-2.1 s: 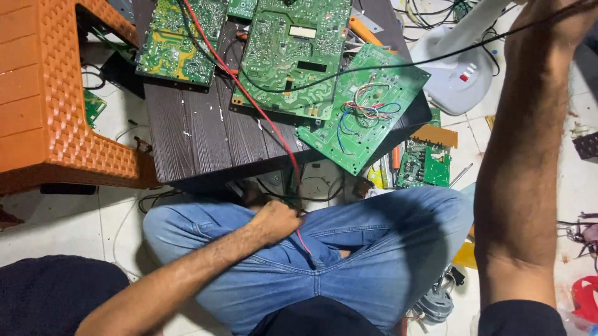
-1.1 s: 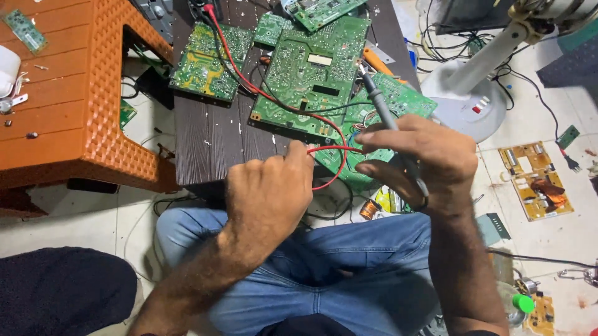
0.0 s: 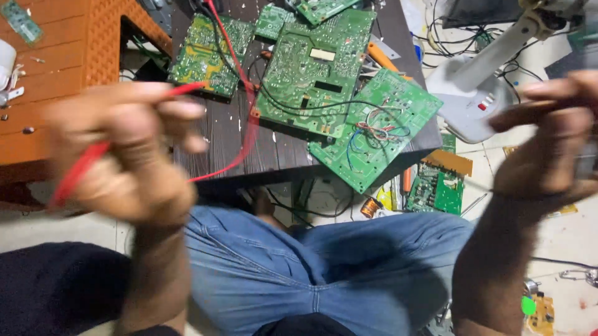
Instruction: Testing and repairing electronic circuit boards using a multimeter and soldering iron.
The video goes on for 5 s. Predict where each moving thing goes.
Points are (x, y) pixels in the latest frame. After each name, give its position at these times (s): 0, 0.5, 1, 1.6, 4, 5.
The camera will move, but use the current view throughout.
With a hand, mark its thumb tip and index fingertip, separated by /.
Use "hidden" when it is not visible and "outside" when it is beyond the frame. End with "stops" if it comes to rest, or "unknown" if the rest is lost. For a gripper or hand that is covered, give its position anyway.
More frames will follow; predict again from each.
black digital multimeter: (198, 4) outside outside outside hidden outside
red test probe with lead: (179, 91) outside outside outside hidden (210, 30)
grey test probe with black lead: (435, 107) (459, 101) (441, 87) (433, 86) hidden outside
left hand: (144, 120)/(151, 110) outside outside outside outside (293, 51)/(289, 6)
right hand: (554, 112)/(521, 101) (446, 81)/(439, 71) (433, 87)/(428, 80) (423, 91)/(421, 82) outside outside

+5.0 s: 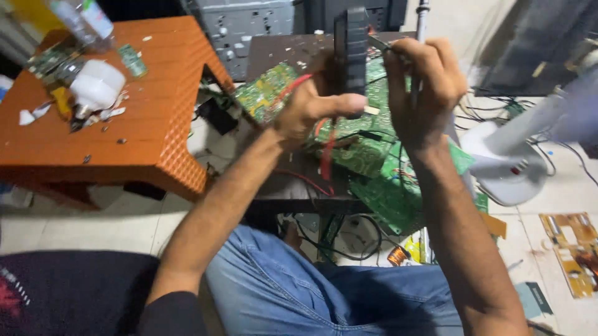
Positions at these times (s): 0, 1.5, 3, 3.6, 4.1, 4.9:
black digital multimeter: (350, 62) (297, 28) (297, 3) (295, 31) (291, 38) (161, 19)
red test probe with lead: (299, 82) (290, 38) (267, 8) (268, 28) (268, 35) (134, 34)
grey test probe with black lead: (420, 33) (475, 128) (387, 63) (398, 95) (399, 94) (406, 93)
left hand: (360, 102)/(357, 71) (314, 50)/(281, 24) (313, 15)/outside (301, 39)/(290, 22) (301, 45)/(289, 31) (173, 32)/(160, 17)
right hand: (390, 50)/(395, 48) (462, 123)/(461, 118) (356, 56)/(357, 42) (378, 94)/(377, 84) (379, 93)/(378, 84) (386, 93)/(386, 81)

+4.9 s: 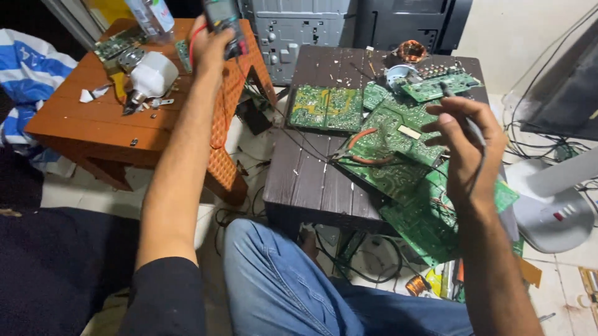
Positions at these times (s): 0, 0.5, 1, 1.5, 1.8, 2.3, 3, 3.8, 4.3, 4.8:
black digital multimeter: (224, 21) (194, 56) (192, 57) (206, 72) stops
red test probe with lead: (198, 32) (177, 66) (177, 71) (188, 85) (357, 117) (454, 137) (442, 163) (440, 169) stops
grey test probe with black lead: (463, 119) (537, 144) (558, 160) (553, 204) (548, 199) (548, 206) (541, 209) (536, 206) (535, 205) (529, 204)
left hand: (233, 33)/(223, 18) (204, 62)/(191, 52) (203, 63)/(188, 57) (208, 67)/(213, 57) (391, 120)/(402, 117) (472, 150)/(486, 154) (465, 172)/(470, 172) (461, 173)/(466, 177) (461, 174)/(463, 177) (460, 176)/(460, 178)
right hand: (442, 117)/(443, 104) (519, 161)/(527, 143) (538, 182)/(546, 163) (548, 185)/(532, 171) (530, 186)/(528, 174) (541, 196)/(529, 184) (552, 198)/(525, 201) (545, 194)/(520, 199) (543, 192)/(519, 197) (542, 193)/(521, 202)

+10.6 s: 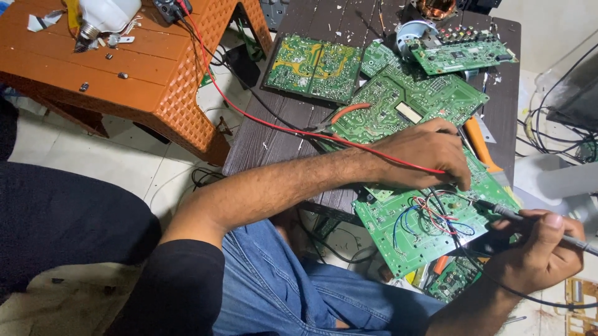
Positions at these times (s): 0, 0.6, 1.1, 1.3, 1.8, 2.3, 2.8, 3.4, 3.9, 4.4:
red test probe with lead: (439, 172) (439, 171) (438, 174) (437, 173) (448, 167) (446, 177) (441, 175) (449, 175) (449, 173) (455, 172)
grey test probe with black lead: (538, 226) (540, 226) (548, 238) (547, 237) (549, 236) (554, 238) (552, 239) (542, 238) (548, 236) (550, 239)
left hand: (462, 191)/(463, 192) (462, 190)/(463, 193) (457, 186)/(465, 192) (461, 184)/(470, 191) (468, 182)/(479, 178) (471, 193)/(471, 187) (468, 183)/(463, 184) (459, 188)/(478, 180) (465, 183)/(474, 177) (466, 187)/(483, 181)
right hand: (555, 216)/(527, 217) (557, 217)/(530, 218) (558, 224)/(536, 226) (565, 225)/(533, 225) (569, 226)/(536, 224) stops

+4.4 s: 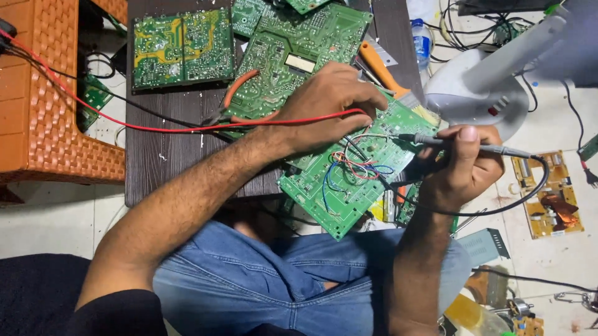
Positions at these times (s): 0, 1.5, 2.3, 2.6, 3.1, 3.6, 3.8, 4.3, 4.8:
red test probe with lead: (357, 111) (357, 109) (352, 111) (342, 79) (376, 137) (377, 136) (381, 137) (378, 156) (380, 158)
grey test probe with black lead: (458, 145) (460, 144) (445, 143) (476, 147) (480, 148) (480, 150) (480, 150) (479, 150) (462, 139)
left hand: (372, 122)/(384, 111) (364, 117)/(383, 116) (359, 119)/(373, 116) (371, 91)/(374, 85) (397, 137)/(405, 138) (389, 137)/(395, 141) (390, 138)/(393, 140) (397, 146)/(391, 145) (392, 141)/(380, 145)
right hand: (471, 130)/(447, 137) (471, 129)/(447, 138) (479, 134)/(455, 138) (502, 140)/(472, 141) (503, 137)/(466, 134) (502, 135)/(467, 136) (500, 136)/(466, 136) (501, 134)/(466, 137) (480, 131)/(463, 134)

